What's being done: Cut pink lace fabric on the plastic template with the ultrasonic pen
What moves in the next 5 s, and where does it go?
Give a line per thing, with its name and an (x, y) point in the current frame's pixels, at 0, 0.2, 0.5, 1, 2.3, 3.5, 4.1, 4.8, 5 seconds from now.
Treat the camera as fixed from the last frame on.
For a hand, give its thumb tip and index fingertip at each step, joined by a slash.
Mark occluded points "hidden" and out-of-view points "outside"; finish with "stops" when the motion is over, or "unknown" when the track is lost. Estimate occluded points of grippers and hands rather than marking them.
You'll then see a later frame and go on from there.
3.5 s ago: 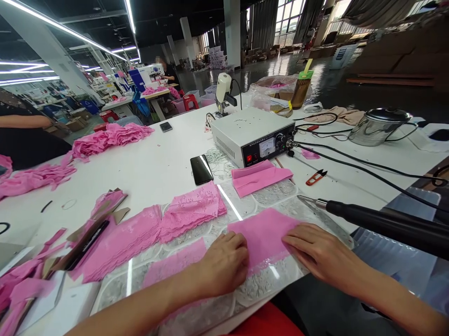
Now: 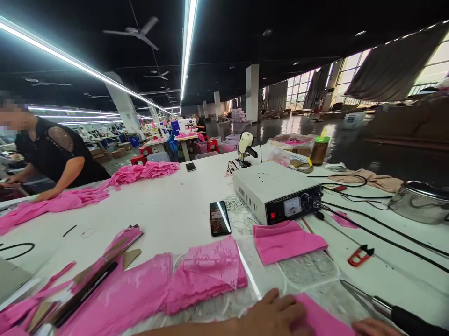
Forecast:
sheer pink fabric piece: (321, 319) outside outside outside outside outside outside outside outside
left hand: outside outside (311, 321)/(321, 335) (358, 328)/outside (352, 325)/outside outside outside outside outside

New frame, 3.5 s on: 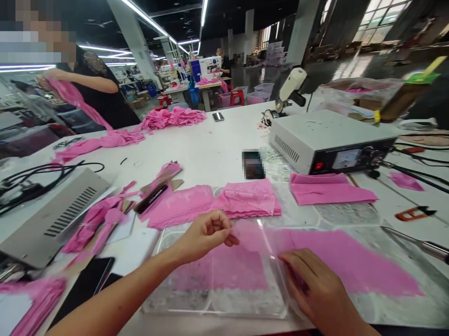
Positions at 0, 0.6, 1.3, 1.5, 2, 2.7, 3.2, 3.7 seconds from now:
sheer pink fabric piece: (263, 241) (218, 259) (235, 253) (233, 259) stops
left hand: (239, 235)/(227, 234) (175, 280)/(181, 282) (233, 299)/(251, 271) (229, 306)/(251, 276) (335, 265)/(359, 261) (349, 280)/(393, 279) (359, 288)/(395, 281) (361, 291)/(396, 282)
right hand: (288, 264)/(277, 259) (253, 280)/(240, 292) (322, 279)/(303, 270) (357, 280)/(340, 270) outside outside unknown

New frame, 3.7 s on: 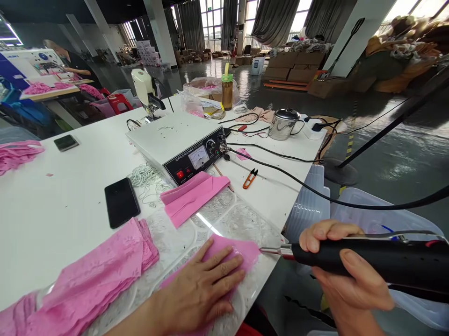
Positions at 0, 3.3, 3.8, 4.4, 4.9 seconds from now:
left hand: (234, 310)/(249, 273) outside/(206, 295) outside/(206, 294) outside outside

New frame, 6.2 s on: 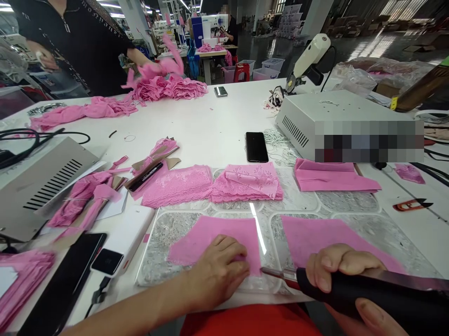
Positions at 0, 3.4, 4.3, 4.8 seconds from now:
black ultrasonic pen: (368, 294) (188, 261) (203, 258) (212, 256)
left hand: (247, 268)/(250, 273) (152, 262)/(172, 262) (150, 260)/(171, 258) (152, 264)/(172, 262)
right hand: (361, 295)/(347, 278) (180, 265)/(185, 244) unknown

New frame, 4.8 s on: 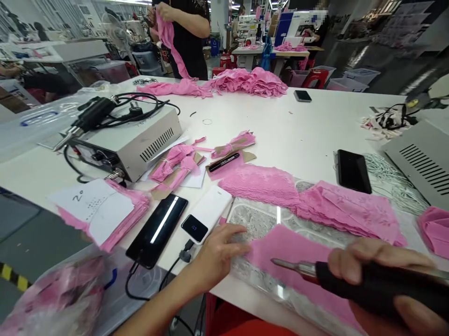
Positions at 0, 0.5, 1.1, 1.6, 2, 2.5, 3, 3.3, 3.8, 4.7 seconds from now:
black ultrasonic pen: (379, 287) (339, 277) (337, 274) (344, 264) (342, 263) (424, 247) (429, 243) outside outside (427, 245)
left hand: (230, 244)/(251, 252) (229, 246)/(251, 253) (229, 245)/(252, 253) (225, 244)/(248, 252) (228, 243)/(248, 251) (227, 243)/(251, 243) (246, 248)/(258, 242) (273, 252)/(285, 251) (269, 252)/(282, 249) (273, 258)/(282, 249)
right hand: (384, 288)/(374, 266) (323, 271)/(317, 257) (316, 269)/(314, 263) (325, 260)/(320, 247) (315, 258)/(314, 247) (379, 231)/(378, 223) (371, 221)/(371, 215) (383, 219)/(387, 211) (421, 218)/(424, 209) (370, 223)/(369, 217)

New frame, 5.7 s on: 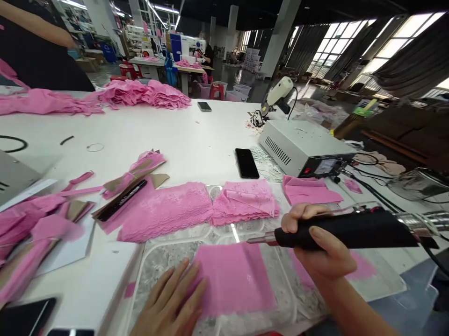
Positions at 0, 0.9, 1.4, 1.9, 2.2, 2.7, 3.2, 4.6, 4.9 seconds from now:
black ultrasonic pen: (347, 231) (355, 237) (362, 247) (337, 243) (327, 242) (306, 244) (312, 242) (269, 247) (255, 252)
left hand: (189, 298)/(206, 281) (191, 298)/(206, 280) (189, 315)/(205, 297) (187, 315)/(203, 296) (185, 316)/(203, 297) (176, 329)/(191, 314) (173, 330)/(189, 312) outside/(182, 326) outside/(179, 329)
right hand: (310, 227)/(306, 221) (318, 230)/(315, 225) (330, 238)/(325, 230) (303, 235)/(300, 228) (299, 234)/(297, 230) (274, 235)/(272, 230) (283, 235)/(280, 229) (247, 242)/(244, 235) (231, 248)/(229, 240)

